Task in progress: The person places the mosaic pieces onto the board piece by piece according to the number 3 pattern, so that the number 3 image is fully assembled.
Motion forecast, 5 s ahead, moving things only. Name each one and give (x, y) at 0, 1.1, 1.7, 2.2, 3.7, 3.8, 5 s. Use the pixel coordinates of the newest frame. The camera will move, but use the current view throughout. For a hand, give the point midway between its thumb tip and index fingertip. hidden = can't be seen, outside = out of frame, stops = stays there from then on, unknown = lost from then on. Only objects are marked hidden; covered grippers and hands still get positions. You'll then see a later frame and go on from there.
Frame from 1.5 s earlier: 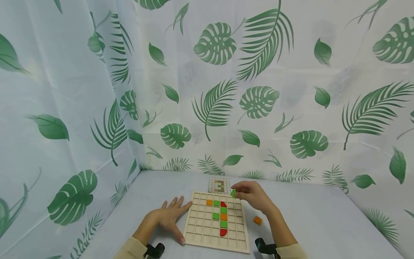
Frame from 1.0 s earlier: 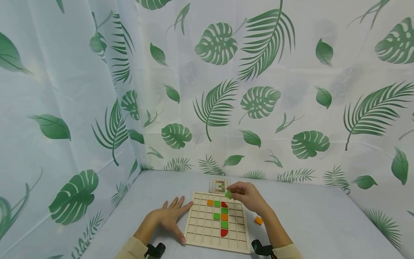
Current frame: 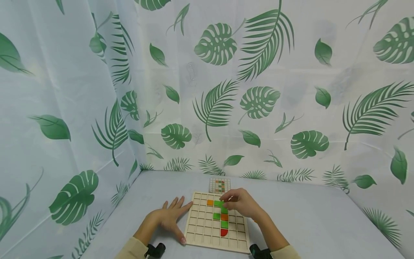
green square mosaic tile: (222, 204) (218, 214) (216, 220) (216, 224) (215, 231) stops
right hand: (228, 202) (224, 210) (222, 217) (221, 220) (220, 227) (220, 227) (221, 230)

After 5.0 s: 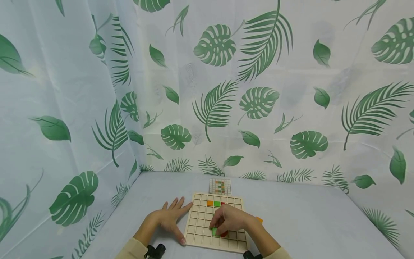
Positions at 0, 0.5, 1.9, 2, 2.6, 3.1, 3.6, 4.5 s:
right hand: (221, 231) (221, 231) (234, 203) (235, 202) (247, 201) (251, 203) (255, 207) (263, 220)

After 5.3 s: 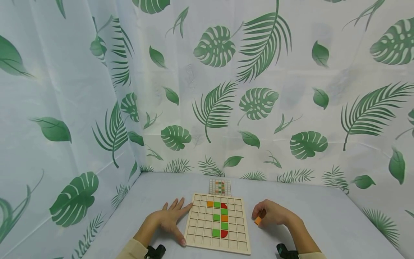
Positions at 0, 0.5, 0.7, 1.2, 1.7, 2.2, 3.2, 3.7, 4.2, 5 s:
orange square mosaic tile: (258, 220) (255, 214) (254, 210) (252, 202) (247, 202) (236, 199) (214, 202) (212, 205) (210, 212) (209, 220)
right hand: (264, 223) (261, 215) (259, 211) (257, 200) (253, 200) (240, 198) (219, 201) (219, 203) (217, 210) (215, 218)

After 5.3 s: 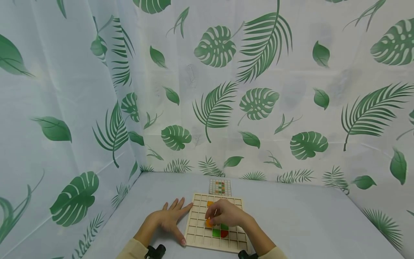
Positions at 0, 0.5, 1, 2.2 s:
orange square mosaic tile: (210, 223) (209, 226) (208, 228) (208, 231)
right hand: (215, 220) (214, 223) (213, 225) (213, 231)

